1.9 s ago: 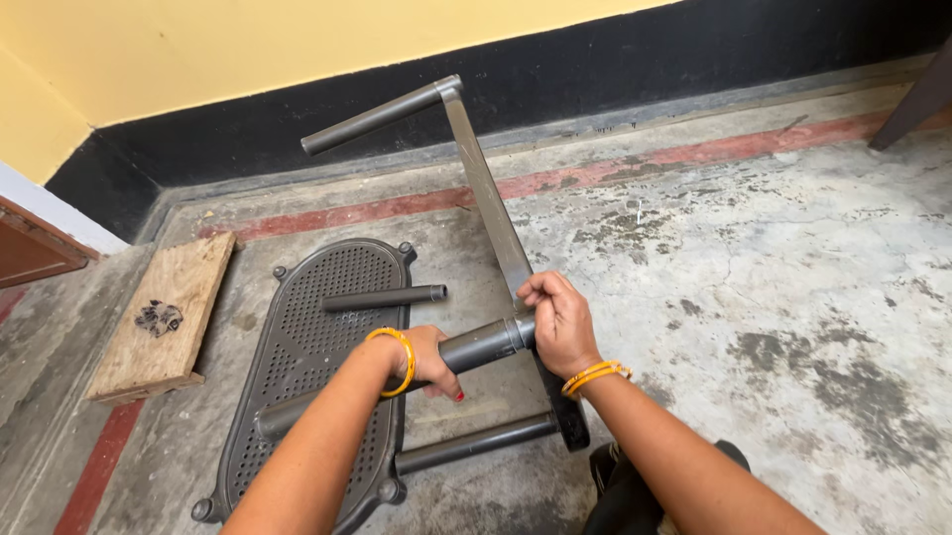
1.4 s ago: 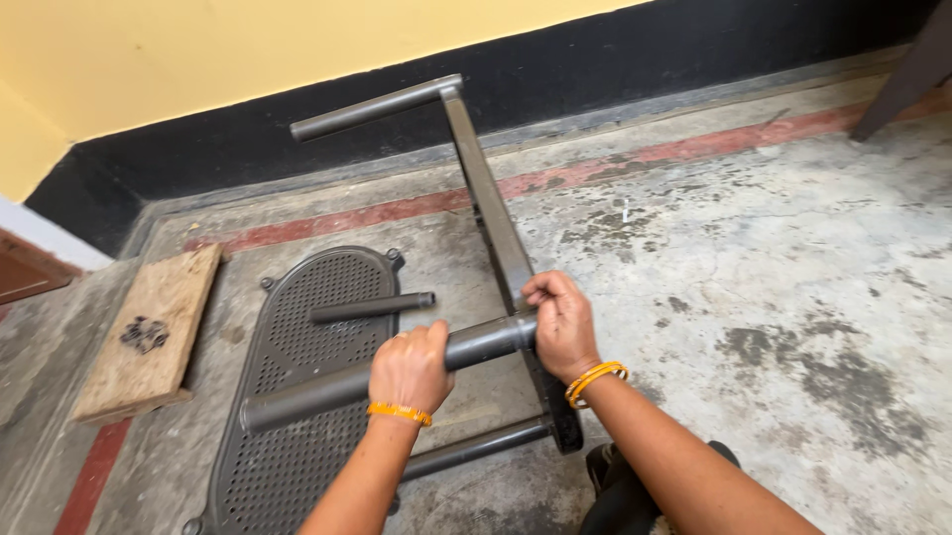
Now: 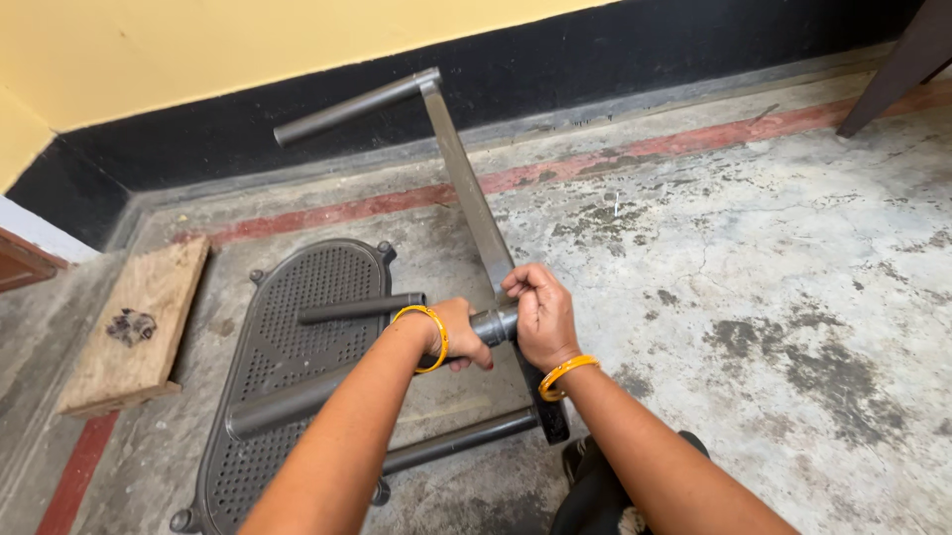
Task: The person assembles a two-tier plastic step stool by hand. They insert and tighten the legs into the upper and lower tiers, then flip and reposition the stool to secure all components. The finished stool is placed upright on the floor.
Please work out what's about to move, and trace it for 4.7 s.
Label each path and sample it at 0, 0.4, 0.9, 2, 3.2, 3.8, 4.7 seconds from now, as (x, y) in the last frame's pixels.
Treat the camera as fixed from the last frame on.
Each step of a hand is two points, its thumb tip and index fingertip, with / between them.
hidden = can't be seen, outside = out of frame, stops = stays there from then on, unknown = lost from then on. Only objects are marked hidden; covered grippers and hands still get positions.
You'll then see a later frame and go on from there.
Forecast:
left hand: (492, 369)/(476, 349) (471, 333)/(472, 318) (447, 378)/(432, 344) (483, 355)/(473, 317) (352, 389)/(351, 359) (390, 398)/(378, 356) (377, 407)/(363, 368)
right hand: (531, 289)/(510, 284) (538, 288)/(517, 281) (536, 288)/(515, 285) (532, 289)/(513, 285) (460, 359)/(435, 336) (442, 360)/(428, 329) (432, 351)/(424, 333)

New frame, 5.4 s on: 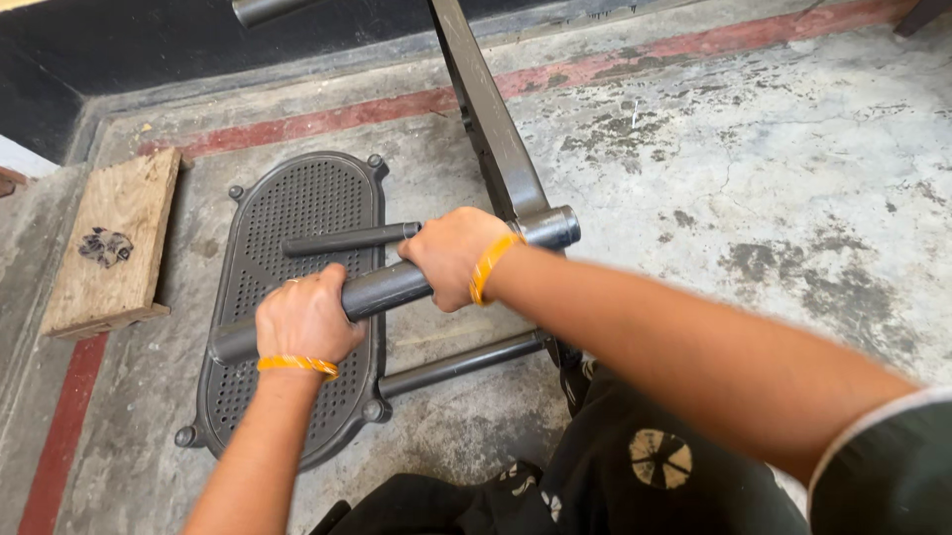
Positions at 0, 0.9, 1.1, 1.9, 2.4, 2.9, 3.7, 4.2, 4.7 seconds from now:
gray solid oval stool tier with legs: (498, 149) (495, 158) (488, 158) (493, 147) (509, 175) (502, 163) (494, 161) (494, 155) (487, 162)
left hand: (360, 315)/(343, 287) (412, 332)/(396, 303) (407, 311)/(392, 284) (461, 306)/(440, 276) (456, 296)/(449, 253) (464, 306)/(440, 256) (480, 278)/(472, 247) (488, 292)/(467, 274) (471, 285)/(459, 257)
right hand: (447, 288)/(422, 268) (460, 310)/(439, 286) (461, 289)/(437, 269) (455, 207)/(457, 178) (537, 173)/(544, 176) (514, 181)/(529, 178) (509, 186)/(526, 179) (510, 182)/(519, 179) (504, 184)/(514, 179)

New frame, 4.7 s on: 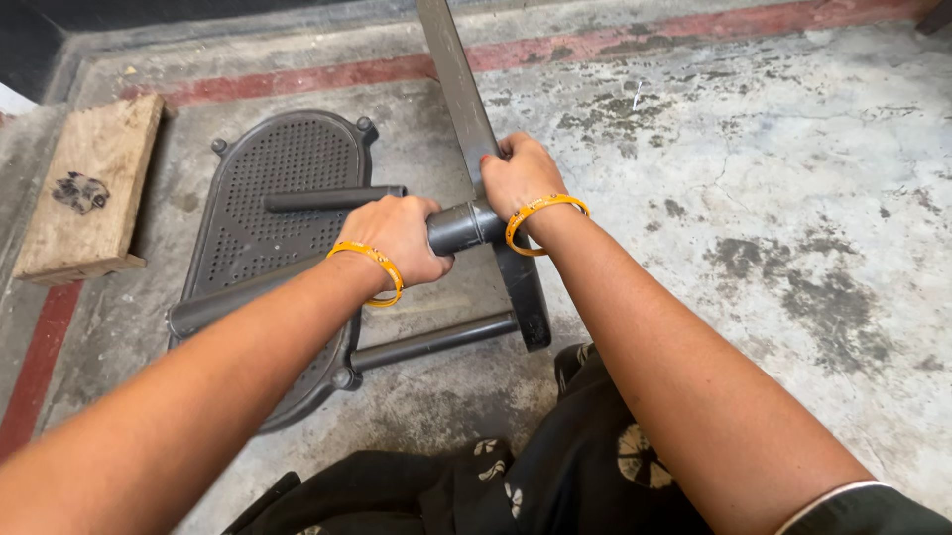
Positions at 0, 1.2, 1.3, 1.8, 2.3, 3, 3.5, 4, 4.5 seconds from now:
gray solid oval stool tier with legs: (473, 134) (470, 112) (468, 107) (476, 121) (489, 125) (490, 134) stops
gray tubular stool leg: (327, 273) (335, 271) (331, 264) (327, 273) (340, 261) (337, 268) (336, 271) (338, 267) (344, 261)
left hand: (444, 263)/(435, 233) (400, 311)/(384, 235) (361, 318)/(346, 254) (289, 340)/(277, 294) (266, 306)/(250, 273) (256, 306)/(250, 277) (257, 317)/(246, 276) (262, 320)/(251, 278) (261, 321)/(255, 276)
right hand: (489, 158)/(502, 154) (429, 215)/(448, 168) (432, 236)/(457, 200) (413, 298)/(419, 275) (402, 234)/(399, 232) (432, 272)/(406, 247) (424, 292)/(418, 262) (397, 232)/(393, 230) (443, 289)/(441, 268)

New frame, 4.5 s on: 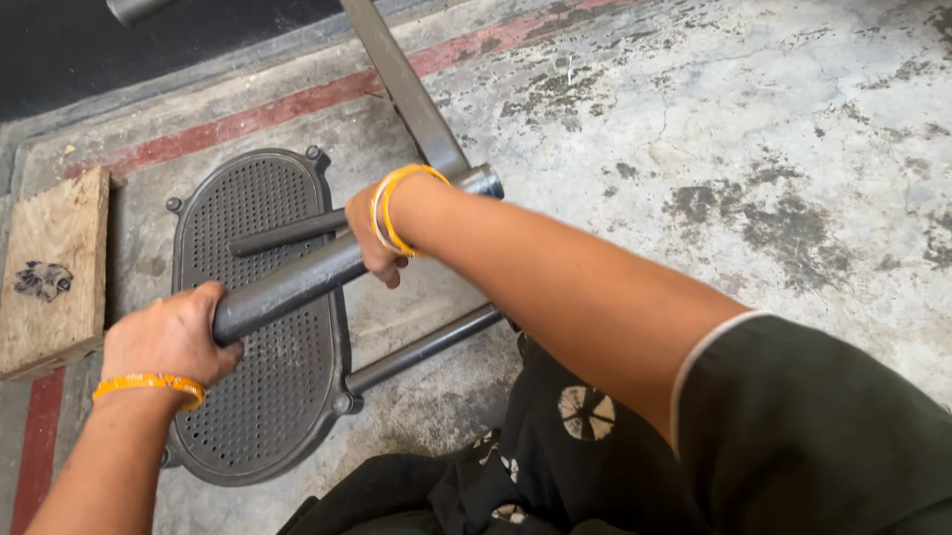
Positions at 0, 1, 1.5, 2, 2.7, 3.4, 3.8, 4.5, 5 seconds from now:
left hand: (237, 355)/(222, 313) (236, 339)/(229, 282) (252, 340)/(232, 300) (250, 342)/(241, 290) (254, 345)/(232, 292) (269, 343)/(254, 304) (316, 332)/(279, 280) (386, 276)/(380, 245) (372, 265)/(362, 238)
right hand: (405, 286)/(402, 267) (377, 285)/(363, 260) (339, 248)/(336, 242) (394, 272)/(379, 255) (348, 237)/(344, 237) (365, 271)/(347, 257) (348, 259)/(336, 250) (429, 171)/(448, 123) (428, 164)/(444, 127)

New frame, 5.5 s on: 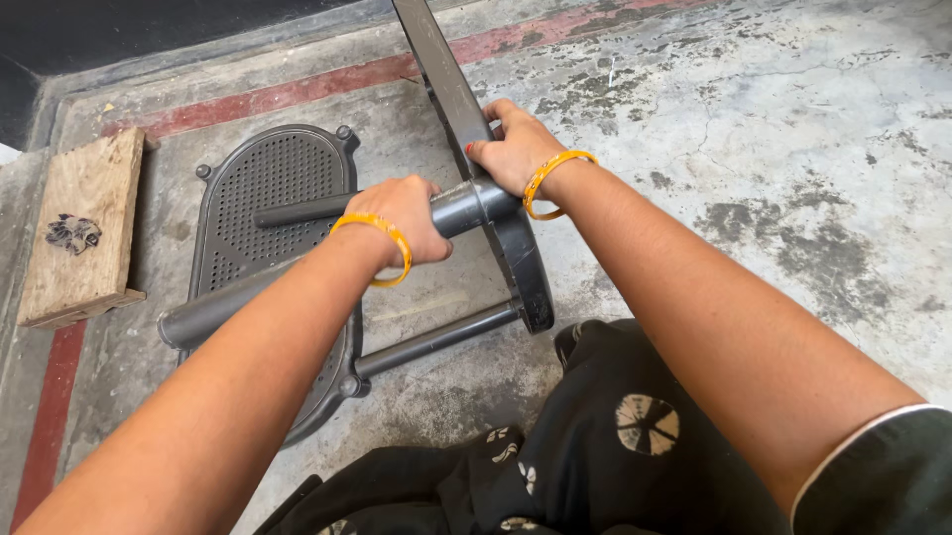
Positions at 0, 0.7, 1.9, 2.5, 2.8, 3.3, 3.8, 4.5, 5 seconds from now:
gray solid oval stool tier with legs: (469, 134) (469, 111) (467, 130) (454, 119) (454, 99) (449, 96) (420, 45) outside outside
gray tubular stool leg: (324, 267) (325, 256) (338, 264) (340, 261) (359, 255) (381, 273) (354, 266) (334, 276) (463, 168)
left hand: (437, 249)/(435, 213) (449, 245)/(440, 201) (438, 250)/(431, 222) (438, 241)/(427, 212) (442, 232)/(439, 204) (472, 264)/(453, 221) (361, 302)/(333, 239) outside outside
right hand: (470, 147)/(485, 116) (472, 147)/(489, 115) (478, 154)/(498, 126) (475, 154)/(496, 125) (452, 122)/(489, 77) (442, 61)/(471, 45) (438, 7)/outside (396, 40)/outside (384, 71)/outside

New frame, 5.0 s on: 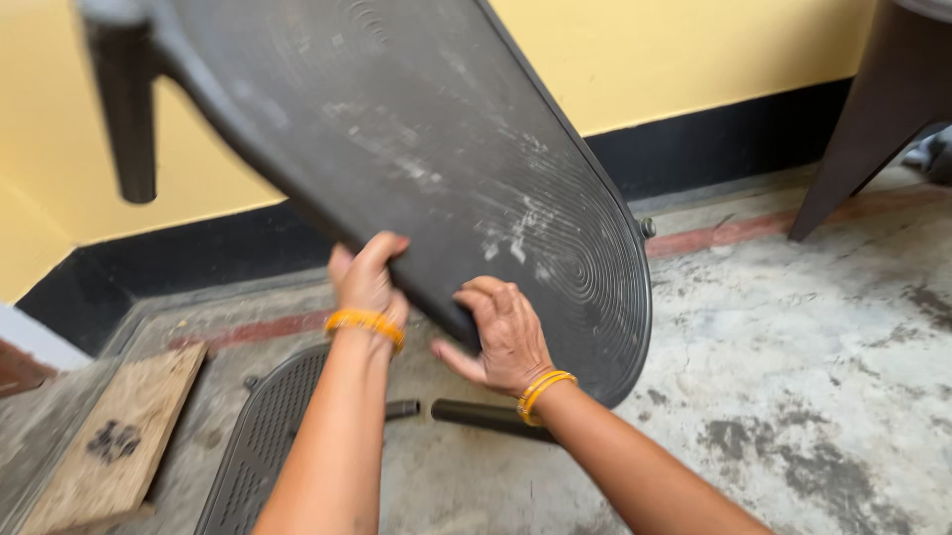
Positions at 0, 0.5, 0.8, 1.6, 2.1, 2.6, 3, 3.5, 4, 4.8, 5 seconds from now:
gray solid oval stool tier with legs: (439, 186) (479, 220) (489, 199) (442, 256) (395, 292) (429, 277) (525, 330) (531, 325) (535, 329) (538, 365) (538, 372)
gray tubular stool leg: (503, 421) hidden hidden (535, 416) (510, 446) (149, 502) (149, 384) (175, 310) (268, 197) (391, 206) (386, 220)
left hand: (399, 235)/(377, 215) (369, 326)/(366, 286) (332, 260)/(315, 237) (462, 331)/(430, 289) (404, 363)/(365, 322) (347, 285)/(350, 261) (442, 268)/(457, 242) (461, 244)/(472, 236) (606, 360)/(584, 325) (591, 462)/(589, 449) (591, 472)/(580, 450)
right hand: (446, 346)/(461, 297) (592, 113)/(609, 116) (625, 82)/(628, 104) (442, 183)/(439, 184) (383, 236)/(384, 227) (456, 203)/(473, 186) (569, 266)/(571, 284) (554, 283)/(529, 247) (531, 270)/(527, 241) (517, 294)/(534, 269) (501, 303)/(531, 274)

